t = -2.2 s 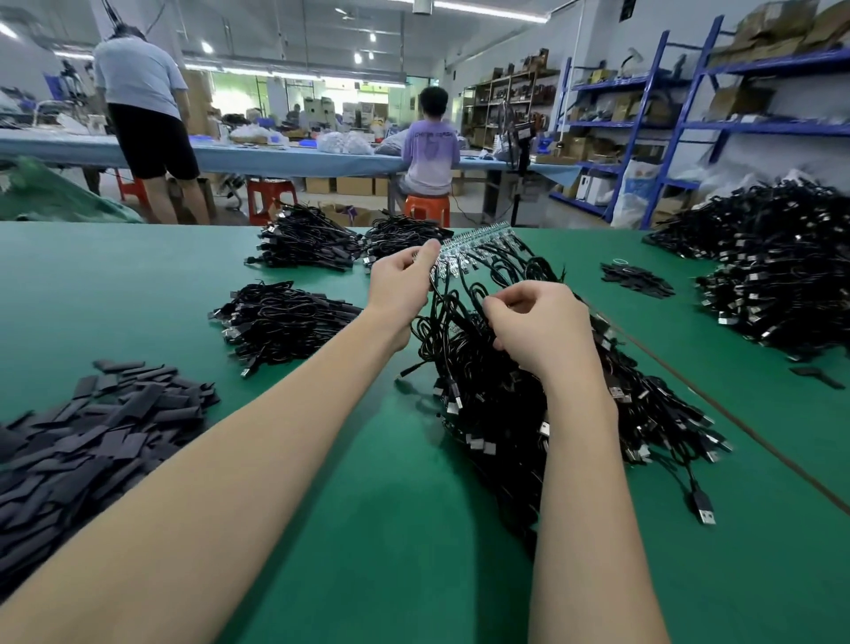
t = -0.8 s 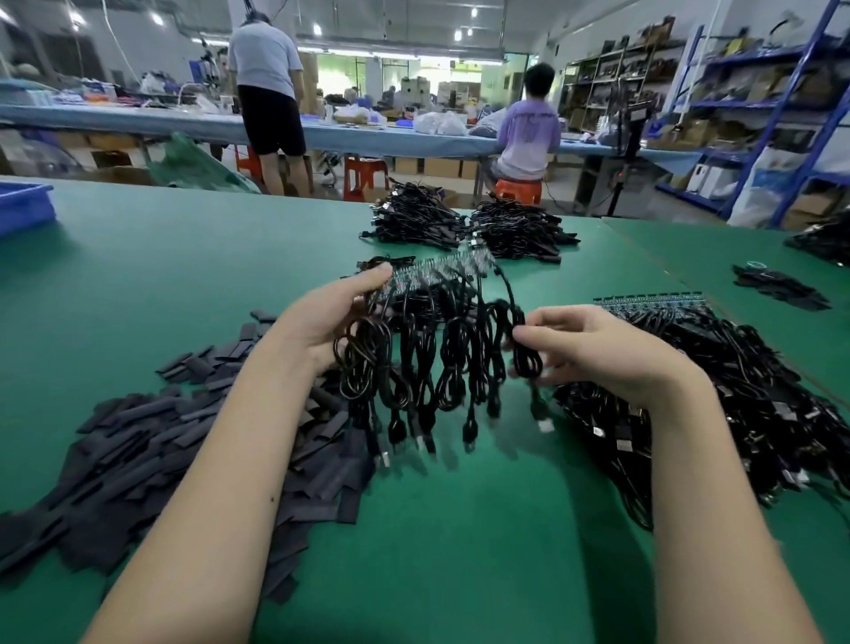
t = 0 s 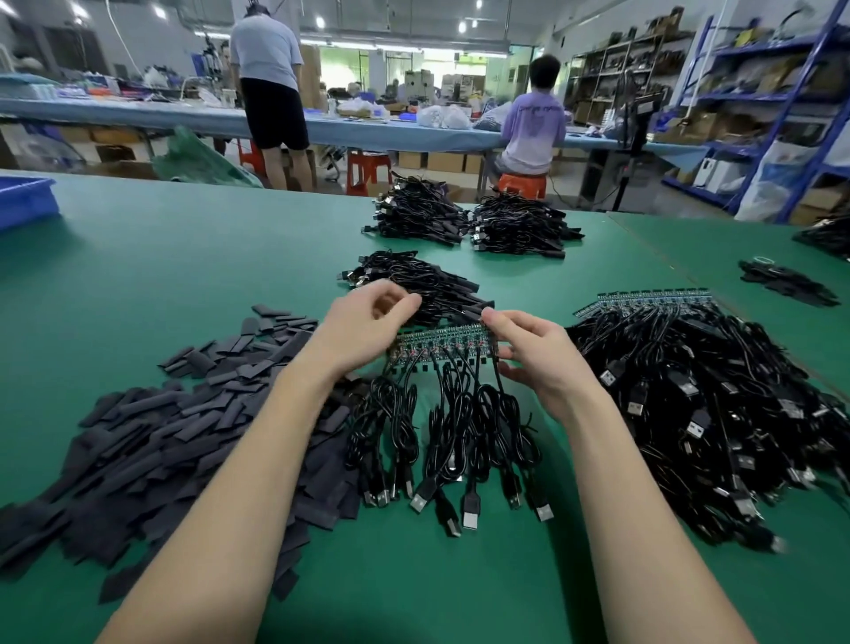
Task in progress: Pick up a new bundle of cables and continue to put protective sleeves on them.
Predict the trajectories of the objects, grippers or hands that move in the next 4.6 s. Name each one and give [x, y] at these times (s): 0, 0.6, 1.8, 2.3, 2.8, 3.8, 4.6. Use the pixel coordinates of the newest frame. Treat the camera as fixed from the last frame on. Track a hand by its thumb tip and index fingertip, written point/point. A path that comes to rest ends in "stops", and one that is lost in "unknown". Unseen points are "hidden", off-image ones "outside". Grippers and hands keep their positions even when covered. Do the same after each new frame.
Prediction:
circuit board strip with black USB cables: [441, 412] [449, 416] [440, 438] stops
coiled black USB cable: [514, 428] [514, 432] [502, 412] [501, 414] [499, 416] [493, 419] [488, 413]
left hand: [420, 296]/[420, 306] [475, 313]/[476, 327] [476, 340]/[472, 336] unknown
right hand: [480, 308]/[476, 321] [478, 314]/[470, 325] [442, 274]/[451, 276] [344, 364]/[357, 351] [396, 304]/[396, 308] [489, 303]/[483, 297] [499, 300]/[490, 294]

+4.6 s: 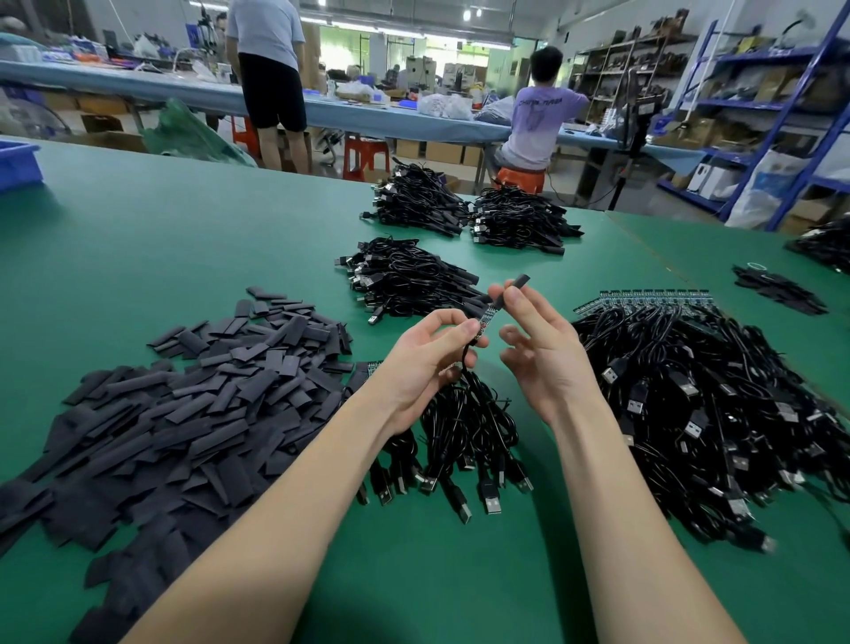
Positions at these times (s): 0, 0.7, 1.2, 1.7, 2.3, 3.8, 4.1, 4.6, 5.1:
coiled black USB cable: [489, 405] [488, 408] [490, 410] [490, 409] [488, 405] [490, 302] [423, 235] [407, 246] hidden
flat dark grey protective sleeve: [511, 289] [510, 303] [511, 302] [514, 310] [509, 316] [562, 246] hidden hidden hidden
left hand: [479, 325]/[471, 325] [478, 327]/[468, 324] [486, 330]/[474, 328] [483, 328]/[478, 326] [484, 342]/[484, 330] [499, 321]/[483, 298] [437, 233]/[436, 224] [416, 246]/[415, 240] [447, 337]/[446, 344]
right hand: [506, 292]/[497, 285] [508, 308]/[498, 301] [504, 306]/[501, 298] [508, 309]/[502, 303] [502, 310]/[499, 308] [575, 256]/[582, 259] [509, 302]/[507, 304] [483, 328]/[479, 331] [478, 327]/[475, 338]

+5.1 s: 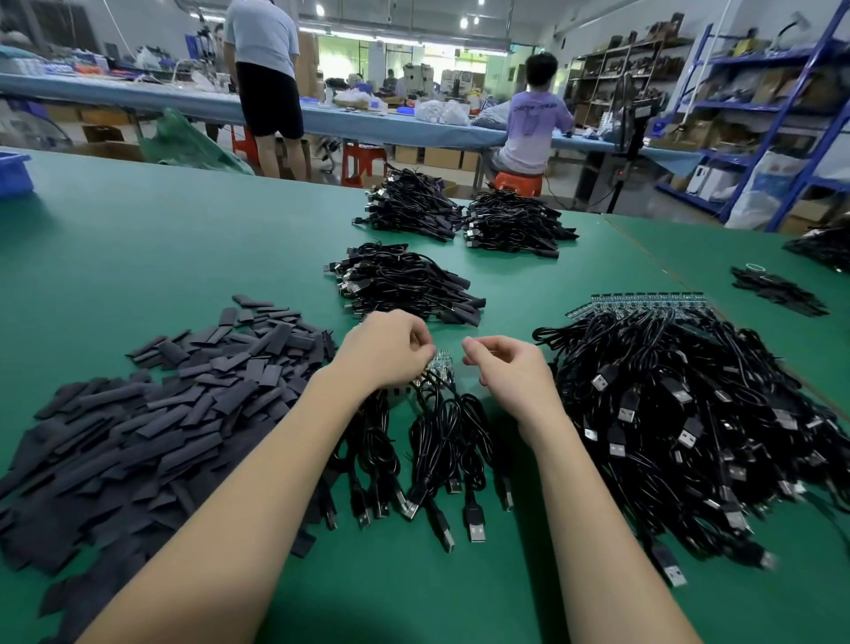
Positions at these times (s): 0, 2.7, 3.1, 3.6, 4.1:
coiled black USB cable: [478, 425] [490, 417] stops
left hand: [434, 344]/[433, 351] [453, 331]/[455, 323] [477, 334]/[476, 333] [479, 338]/[477, 338] [484, 337]/[480, 337]
right hand: [465, 333]/[462, 345] [409, 289]/[418, 288] [501, 291]/[501, 287] [499, 302]/[494, 297] [500, 297]/[509, 297]

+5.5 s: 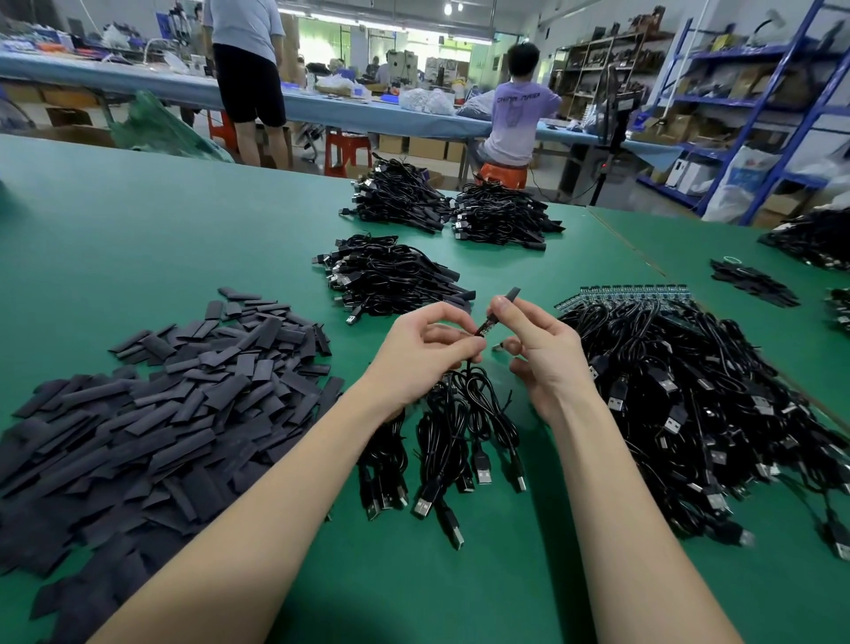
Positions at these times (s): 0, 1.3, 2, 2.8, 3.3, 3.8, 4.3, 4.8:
circuit board strip with black USB cables: [425, 438] [425, 438] [425, 438] [425, 438] [425, 438] [408, 430] [409, 417] [413, 414]
coiled black USB cable: [486, 401] [482, 391] [483, 367] [368, 236] [379, 243] stops
flat dark grey protective sleeve: [502, 307] [488, 313] [455, 267] [447, 256] [442, 249] stops
left hand: [483, 344]/[475, 333] [482, 333]/[463, 327] [476, 314]/[463, 312] [413, 254]/[413, 257] [426, 332]/[427, 331] [436, 353]/[434, 359] [448, 329]/[444, 340] [451, 308]/[456, 315]
right hand: [492, 301]/[494, 305] [486, 303]/[492, 289] [481, 382]/[488, 387] [447, 397]/[452, 394] [451, 351]/[454, 375] [449, 344]/[452, 355] [449, 325]/[448, 335] [465, 311]/[445, 319]

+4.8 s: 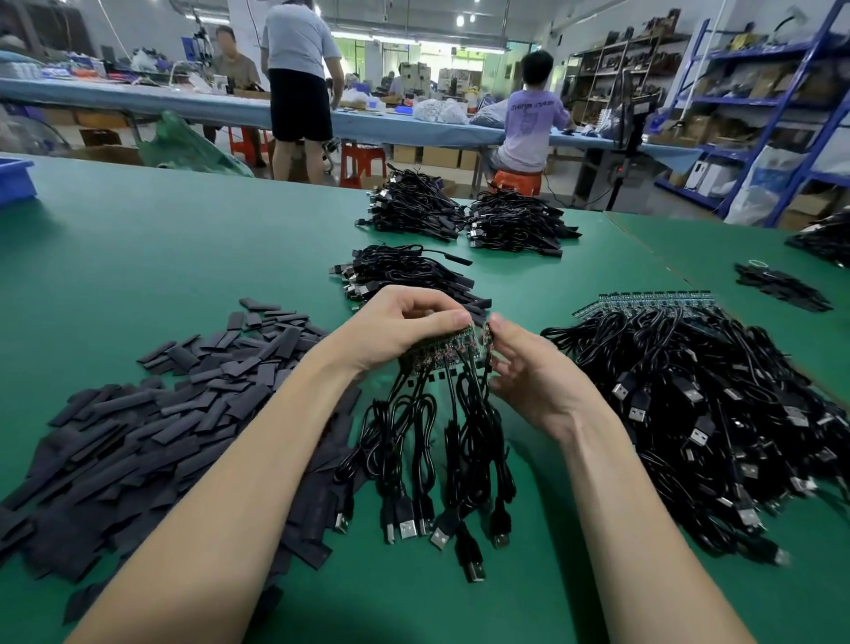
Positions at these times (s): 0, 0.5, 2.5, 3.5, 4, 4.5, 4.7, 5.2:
circuit board strip with black USB cables: [432, 425] [429, 448] [432, 454] stops
coiled black USB cable: [490, 425] [502, 373] [431, 375] [437, 381] stops
flat dark grey protective sleeve: hidden hidden [397, 265] [507, 308] [503, 307] [505, 325] stops
left hand: [468, 318]/[473, 325] [465, 351]/[464, 350] [440, 336]/[443, 333] [468, 341]/[470, 339] [468, 339]/[474, 337] [471, 351]/[479, 348] [472, 342]/[474, 329] [471, 353]/[466, 344]
right hand: [481, 321]/[462, 329] [525, 266]/[522, 285] [393, 271]/[404, 281] [492, 306]/[490, 299] [489, 307]/[486, 298] [500, 332]/[495, 320] [489, 330]/[487, 320] [485, 317]/[489, 313]

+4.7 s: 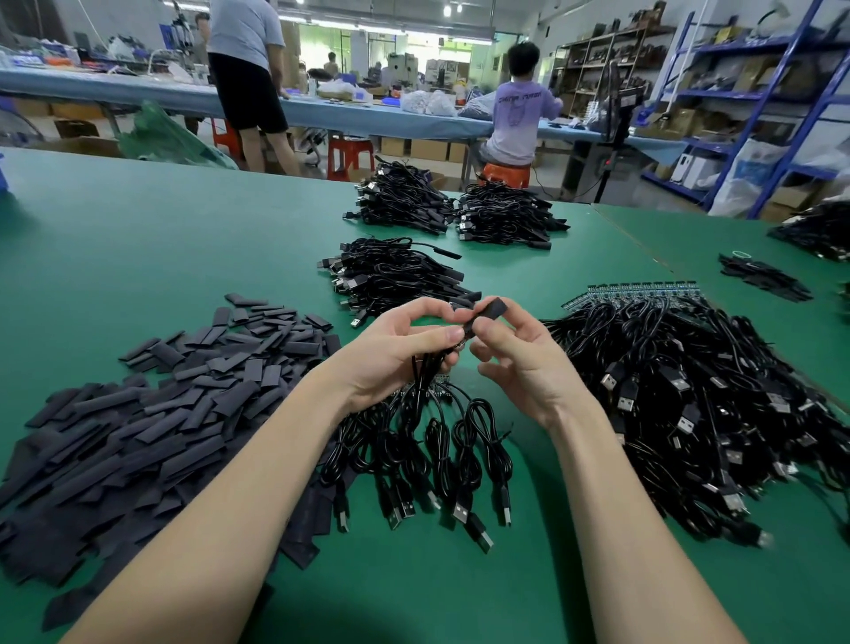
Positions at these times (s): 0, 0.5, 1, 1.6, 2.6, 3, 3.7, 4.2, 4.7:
coiled black USB cable: [424, 372] [426, 375] [433, 374] [433, 379] [436, 381] [442, 371] [441, 373] [446, 315] [408, 292]
flat dark grey protective sleeve: [486, 315] [493, 313] [489, 316] [488, 316] [490, 321] [484, 317] [464, 324] [485, 294] hidden
left hand: [462, 334]/[465, 321] [461, 346]/[457, 337] [466, 348]/[463, 340] [467, 347]/[470, 342] [470, 344]/[466, 332] [473, 339]/[463, 333] [468, 344]/[451, 340] [457, 337]/[434, 306] [401, 300]/[406, 301]
right hand: [479, 322]/[477, 312] [476, 309]/[479, 305] [473, 314]/[473, 311] [475, 319]/[468, 316] [472, 327]/[465, 323] [478, 312]/[481, 297] [467, 315]/[474, 301] [502, 290]/[517, 286] [463, 338]/[460, 343]

